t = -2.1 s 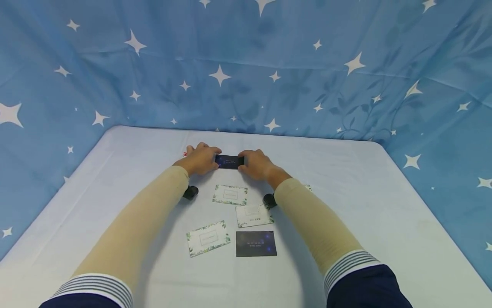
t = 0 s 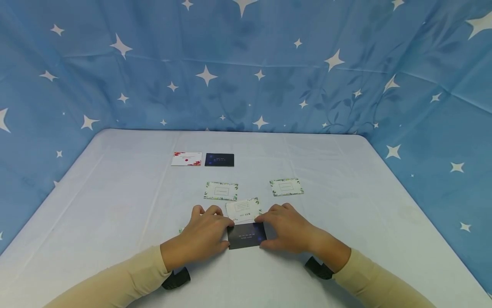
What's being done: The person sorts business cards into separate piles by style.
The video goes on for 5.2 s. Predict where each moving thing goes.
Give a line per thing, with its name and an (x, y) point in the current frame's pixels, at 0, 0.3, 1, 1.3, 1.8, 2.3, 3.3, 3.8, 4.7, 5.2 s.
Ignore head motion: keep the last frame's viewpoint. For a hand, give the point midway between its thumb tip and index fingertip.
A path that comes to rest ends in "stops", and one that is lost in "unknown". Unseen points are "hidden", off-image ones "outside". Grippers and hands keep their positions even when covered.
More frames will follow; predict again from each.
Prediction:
dark navy business card: (247, 235) (246, 232) (222, 162) (219, 157) (218, 157) (216, 157) (219, 153) stops
white leaf-bordered business card: (221, 191) (221, 191) (221, 191) (221, 191) (221, 191) (221, 191) (221, 191) (221, 190) (240, 173) (254, 159)
left hand: (235, 237) (237, 236) (218, 163) (214, 159) (213, 159) (212, 159) (215, 191) (216, 189) (233, 172) (249, 158)
right hand: (262, 235) (261, 231) (237, 163) (231, 158) (229, 158) (230, 159) (235, 192) (235, 191) (254, 172) (268, 158)

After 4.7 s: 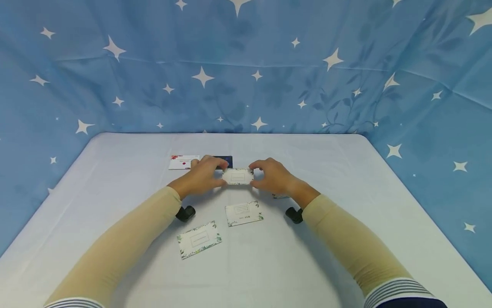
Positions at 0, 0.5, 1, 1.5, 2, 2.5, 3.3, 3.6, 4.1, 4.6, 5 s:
white leaf-bordered business card: (238, 176) (252, 161) (250, 162) (250, 162) (250, 161) (250, 161) (250, 161) (250, 161) hidden hidden hidden
white leaf-bordered business card: (244, 213) (244, 213) (244, 213) (244, 213) (244, 213) (244, 212) (246, 195) (252, 172) (251, 162) stops
left hand: (231, 175) (248, 160) (246, 160) (246, 160) (242, 181) (238, 215) (240, 195) (245, 172) (245, 162) stops
right hand: (253, 175) (267, 160) (265, 161) (265, 160) (258, 180) (259, 210) (263, 195) (267, 172) (264, 161) stops

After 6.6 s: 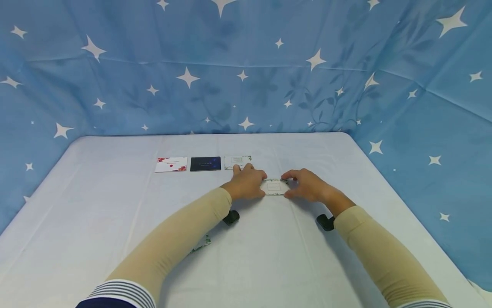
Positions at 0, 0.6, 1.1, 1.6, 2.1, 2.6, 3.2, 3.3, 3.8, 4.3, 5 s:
white leaf-bordered business card: (274, 187) (256, 171) (237, 161) stops
white leaf-bordered business card: (201, 243) (201, 243) (201, 243) (201, 243) (201, 243) (201, 243) (201, 243) (201, 243) (184, 242) (188, 239) (217, 203)
left hand: (270, 187) (253, 169) (234, 160) (233, 160) (233, 161) (230, 166) (195, 221) (190, 229) (180, 242) (183, 237) (209, 204)
right hand: (287, 186) (270, 170) (250, 160) (249, 159) (249, 160) (243, 162) (216, 213) (213, 221) (205, 233) (206, 232) (231, 201)

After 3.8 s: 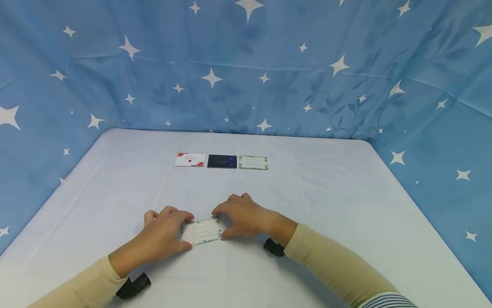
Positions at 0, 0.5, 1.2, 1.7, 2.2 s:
white leaf-bordered business card: (202, 232) (206, 229) (235, 199) (248, 179) (254, 163)
left hand: (196, 234) (199, 229) (225, 201) (241, 180) (250, 163)
right hand: (219, 228) (221, 226) (246, 199) (259, 180) (266, 164)

